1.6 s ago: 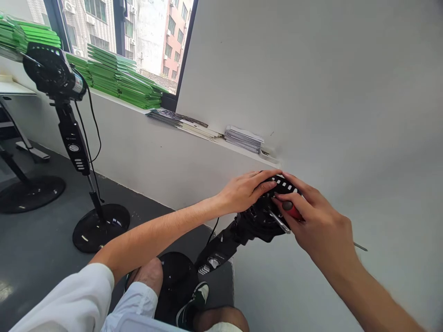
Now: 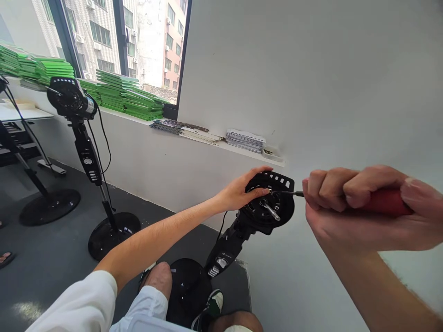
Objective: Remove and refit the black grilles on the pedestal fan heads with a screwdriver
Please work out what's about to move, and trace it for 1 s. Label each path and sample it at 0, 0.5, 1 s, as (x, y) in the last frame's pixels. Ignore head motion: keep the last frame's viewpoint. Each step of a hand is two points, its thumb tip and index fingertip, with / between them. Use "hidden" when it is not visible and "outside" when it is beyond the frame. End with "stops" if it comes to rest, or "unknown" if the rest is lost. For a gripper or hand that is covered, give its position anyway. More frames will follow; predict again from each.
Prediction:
red-handled screwdriver: (367, 200) (339, 192) (320, 187)
left hand: (269, 190)/(273, 170) (267, 183)/(271, 162) (256, 184)/(265, 173)

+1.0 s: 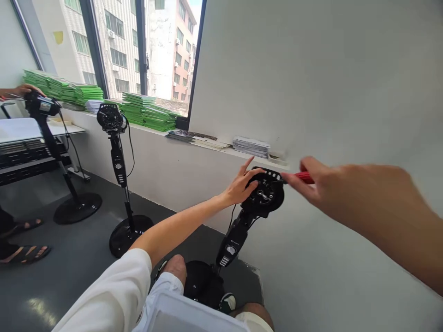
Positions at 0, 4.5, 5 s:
red-handled screwdriver: (298, 177) (287, 177) (291, 172)
white plastic tray: (194, 315) hidden outside
right hand: (290, 177)/(314, 183) (284, 179)/(301, 177) (278, 178)/(309, 191)

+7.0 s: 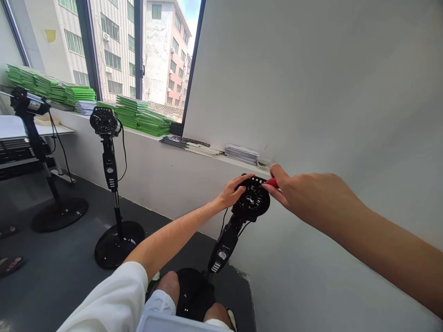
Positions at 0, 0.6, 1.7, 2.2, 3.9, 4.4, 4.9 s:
red-handled screwdriver: (271, 184) (274, 184) (269, 183) (270, 186) (272, 193) outside outside
left hand: (244, 187)/(254, 176) (241, 184)/(253, 175) (242, 185)/(253, 176) (242, 185)/(253, 175) (238, 183)/(246, 171) outside outside
right hand: (269, 184)/(283, 186) (267, 183)/(284, 187) (267, 184)/(281, 189) (264, 188)/(273, 184) (275, 201)/(276, 191) outside outside

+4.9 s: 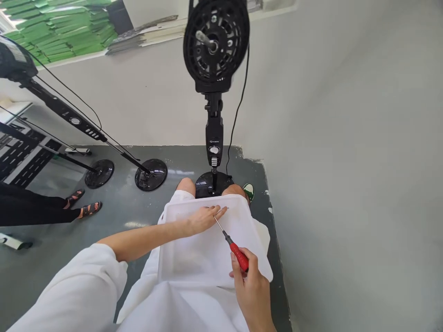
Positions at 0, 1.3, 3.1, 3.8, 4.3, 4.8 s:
red-handled screwdriver: (235, 251) (226, 261) hidden hidden (197, 17) (193, 14)
small metal screw: hidden hidden (191, 16) (193, 27) (197, 34) (200, 34)
left hand: (213, 215)/(226, 210) (209, 212)/(214, 213) (203, 43)/(210, 40) (208, 43)/(210, 39) (209, 45)/(212, 42) (213, 47)/(214, 42)
right hand: (231, 259)/(235, 250) (225, 271)/(226, 260) unknown

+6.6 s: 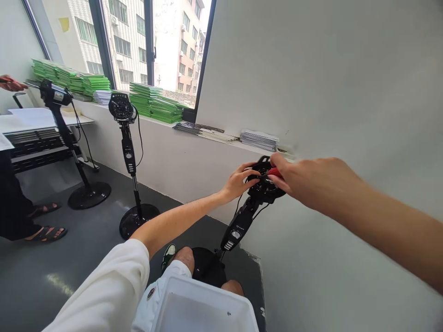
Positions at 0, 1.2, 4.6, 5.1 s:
red-handled screwdriver: hidden (275, 169) (271, 168) (268, 162)

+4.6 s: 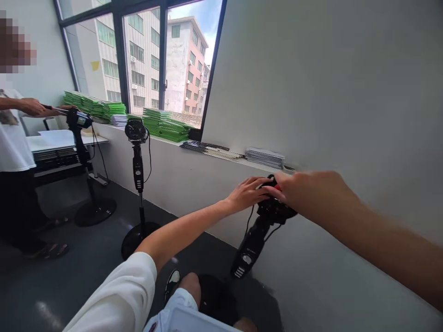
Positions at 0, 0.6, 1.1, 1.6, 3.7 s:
red-handled screwdriver: (277, 188) (273, 183) (273, 197) (273, 191) hidden
left hand: (268, 196)/(272, 192) (265, 197)/(267, 194) (262, 198)/(268, 190) (262, 195)/(264, 183) (262, 189)/(267, 182)
right hand: (275, 184)/(287, 189) (274, 185)/(280, 182) (277, 197)/(276, 191) (270, 186)/(282, 190) (273, 191)/(285, 197)

